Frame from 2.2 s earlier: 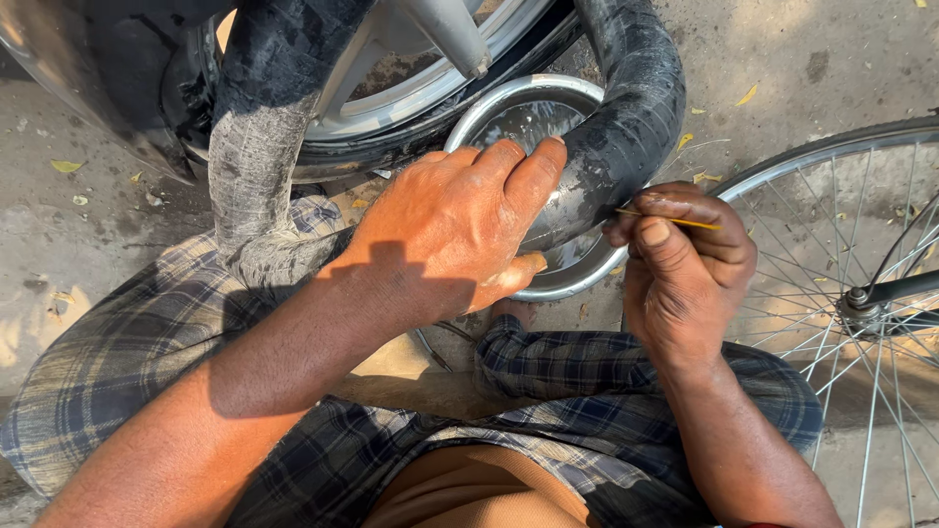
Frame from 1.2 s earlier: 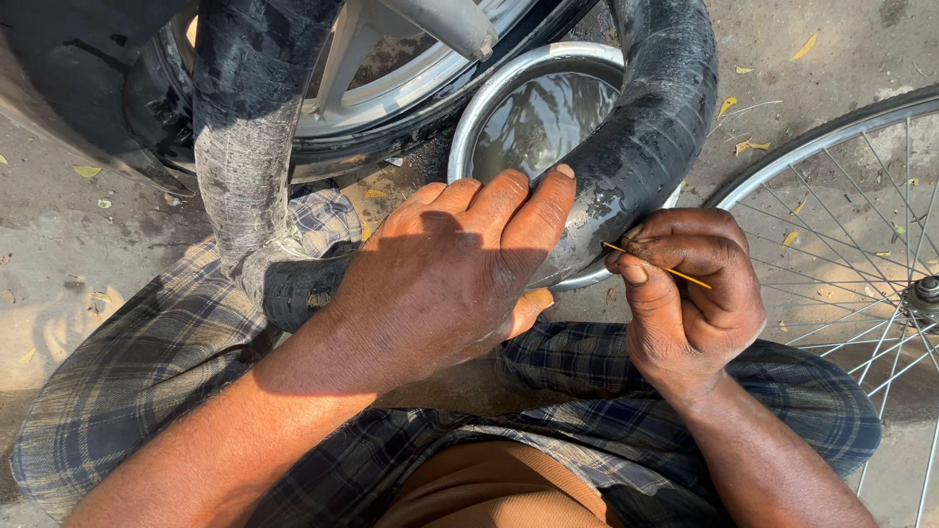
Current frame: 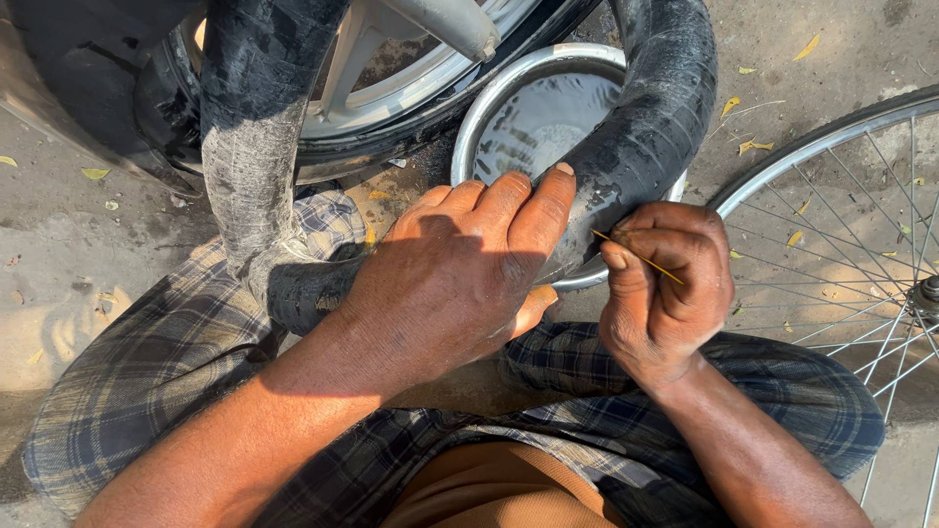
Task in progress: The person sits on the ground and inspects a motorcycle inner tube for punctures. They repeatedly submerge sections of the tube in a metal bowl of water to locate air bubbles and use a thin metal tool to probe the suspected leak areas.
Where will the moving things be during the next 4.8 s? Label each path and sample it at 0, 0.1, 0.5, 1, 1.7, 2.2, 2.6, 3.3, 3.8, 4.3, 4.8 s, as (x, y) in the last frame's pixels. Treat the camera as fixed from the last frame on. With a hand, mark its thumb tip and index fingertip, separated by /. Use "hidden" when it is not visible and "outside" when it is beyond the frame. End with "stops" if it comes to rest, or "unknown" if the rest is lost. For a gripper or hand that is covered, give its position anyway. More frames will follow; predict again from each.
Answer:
black rubber inner tube: (638, 154) (639, 153) (633, 161) (647, 178) (639, 177) (640, 176) (642, 175) (647, 175) (649, 172) (651, 175) (638, 179)
thin yellow probe stick: (640, 257) (632, 254) (666, 213) (700, 173) hidden hidden hidden (687, 274) (678, 265) (673, 265) (636, 265)
right hand: (611, 237)/(632, 241) (601, 232)/(624, 236) (584, 232)/(602, 233) (696, 190)/(691, 185) (781, 121)/(765, 133) (750, 340)/(759, 301) (688, 354)/(718, 317) (687, 281)/(720, 278) (677, 274)/(706, 274) (669, 270)/(703, 275) (628, 263)/(647, 265)

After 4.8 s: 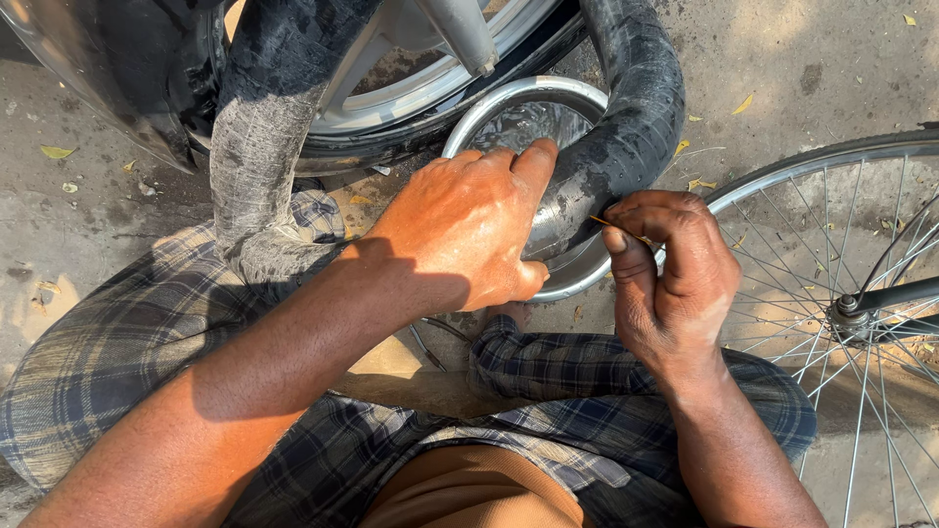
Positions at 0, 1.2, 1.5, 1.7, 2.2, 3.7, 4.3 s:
black rubber inner tube: (619, 154) (614, 151) (627, 162) (626, 178) (568, 202) (532, 202) (538, 200)
thin yellow probe stick: (616, 227) (613, 232) (613, 234) (589, 281) hidden hidden hidden
left hand: (531, 275)/(543, 141) (533, 262)/(548, 153) (539, 274)/(554, 164) (529, 310)/(563, 221) (463, 260)/(465, 226) (252, 135)/(277, 142) (254, 133)/(284, 140)
right hand: (609, 226)/(626, 225) (578, 217)/(596, 219) (709, 204)/(718, 164) (668, 120)/(661, 119) (556, 201)/(559, 207) (514, 208)/(546, 214) (520, 213)/(545, 220)

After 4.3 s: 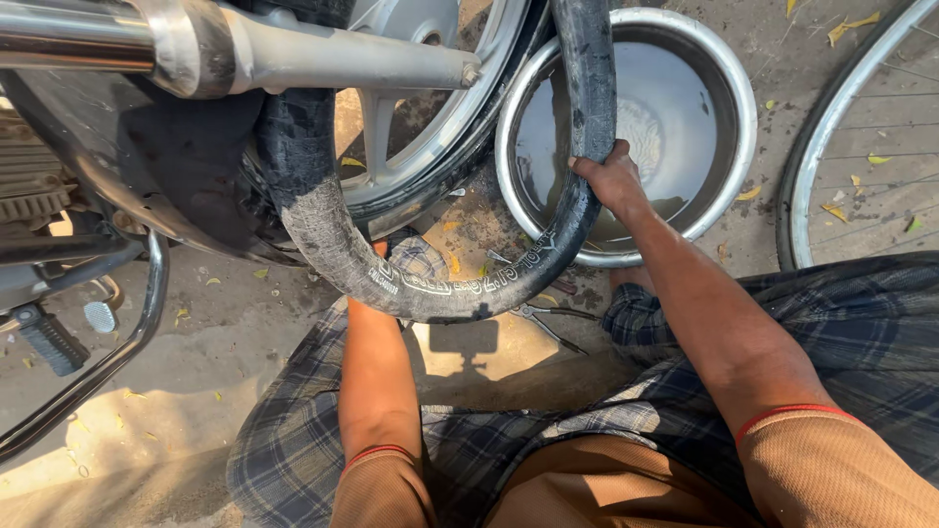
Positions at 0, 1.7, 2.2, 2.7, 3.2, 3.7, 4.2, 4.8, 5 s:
black rubber inner tube: (590, 139) (572, 121) (563, 112) (568, 101) (569, 100) (488, 289) (569, 129) (576, 126) (576, 123)
left hand: (339, 215)/(360, 208) (576, 210)/(575, 163) (582, 200)/(574, 176) (583, 197)/(580, 172) (585, 201)/(578, 173) (588, 187)/(585, 162) (584, 216)/(578, 169) (555, 121)/(562, 103) (575, 81)/(591, 59)

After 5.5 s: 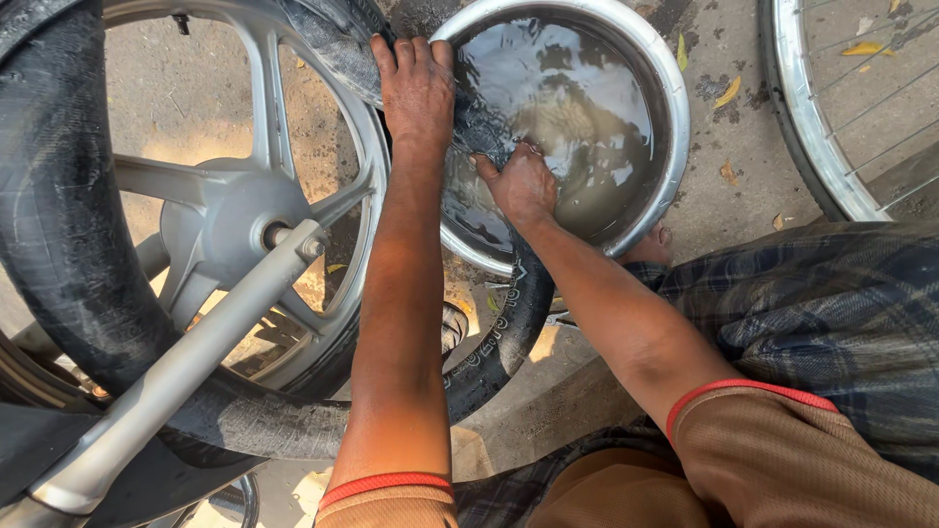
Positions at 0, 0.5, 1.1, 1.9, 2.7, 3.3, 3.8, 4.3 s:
left hand: (433, 71)/(428, 47) (436, 84)/(430, 56) (437, 82)/(431, 54) (440, 84)/(433, 60) stops

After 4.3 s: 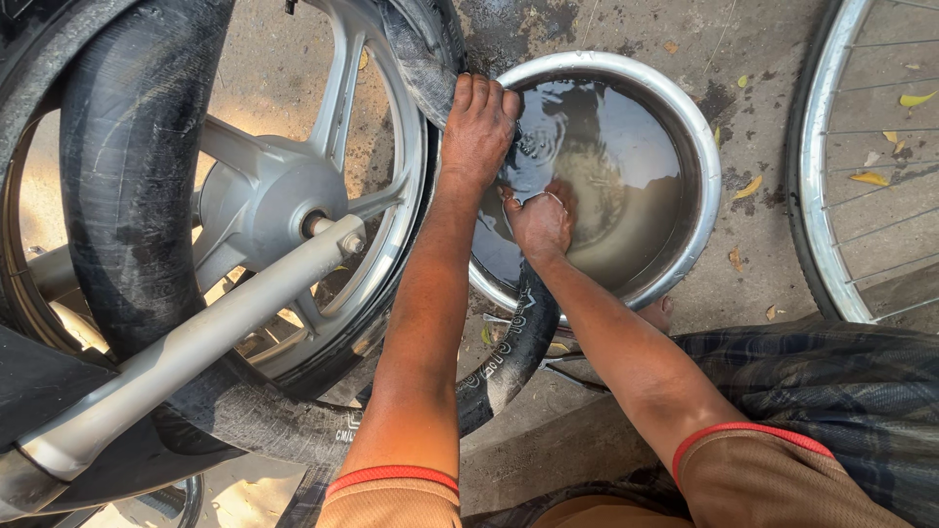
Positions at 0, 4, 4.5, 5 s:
black rubber inner tube: (528, 161) (540, 249) (543, 216) (514, 145)
right hand: (500, 186)/(552, 188) (508, 142)/(544, 150) (520, 169)/(560, 153) (515, 161)/(551, 162)

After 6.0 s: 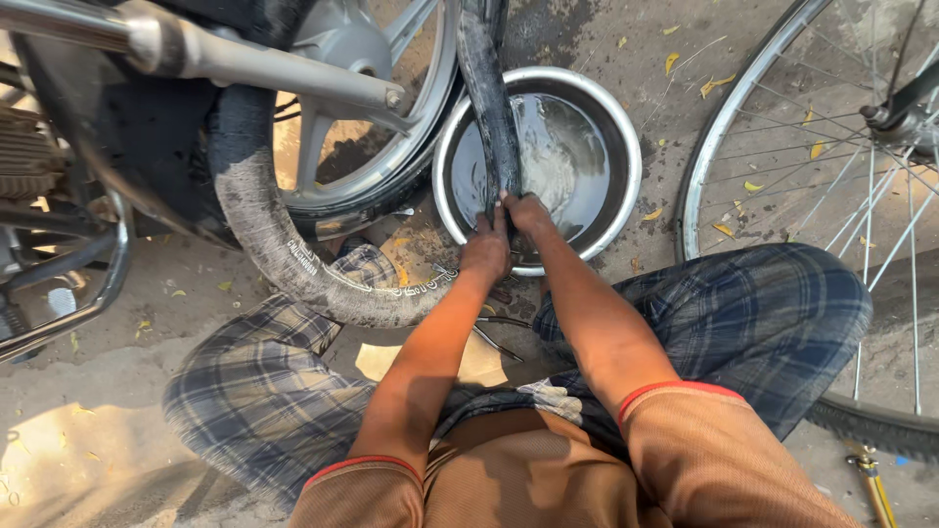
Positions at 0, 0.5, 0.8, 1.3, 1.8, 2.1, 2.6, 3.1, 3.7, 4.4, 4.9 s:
black rubber inner tube: (502, 154) (499, 194) (439, 222) (451, 224) (478, 198) (476, 190) (486, 186) (492, 177) (487, 194) (494, 158) (486, 141)
left hand: (510, 252)/(492, 197) (483, 306)/(472, 239) (433, 280)/(425, 207) (438, 282)/(431, 207) (470, 290)/(482, 229) (469, 252)/(482, 218) (486, 252)/(494, 239) (487, 239)/(492, 227) (484, 290)/(481, 217) (492, 227)/(487, 164) (488, 191)/(484, 157)
right hand: (501, 191)/(517, 207) (511, 222)/(536, 222) (528, 224)/(546, 206) (507, 218)/(499, 206) (564, 201)/(497, 206) (568, 191)/(508, 186) (511, 228)/(517, 217) (505, 255)/(507, 247) (615, 138)/(602, 146) (749, 162)/(726, 172) (761, 152)/(743, 165)

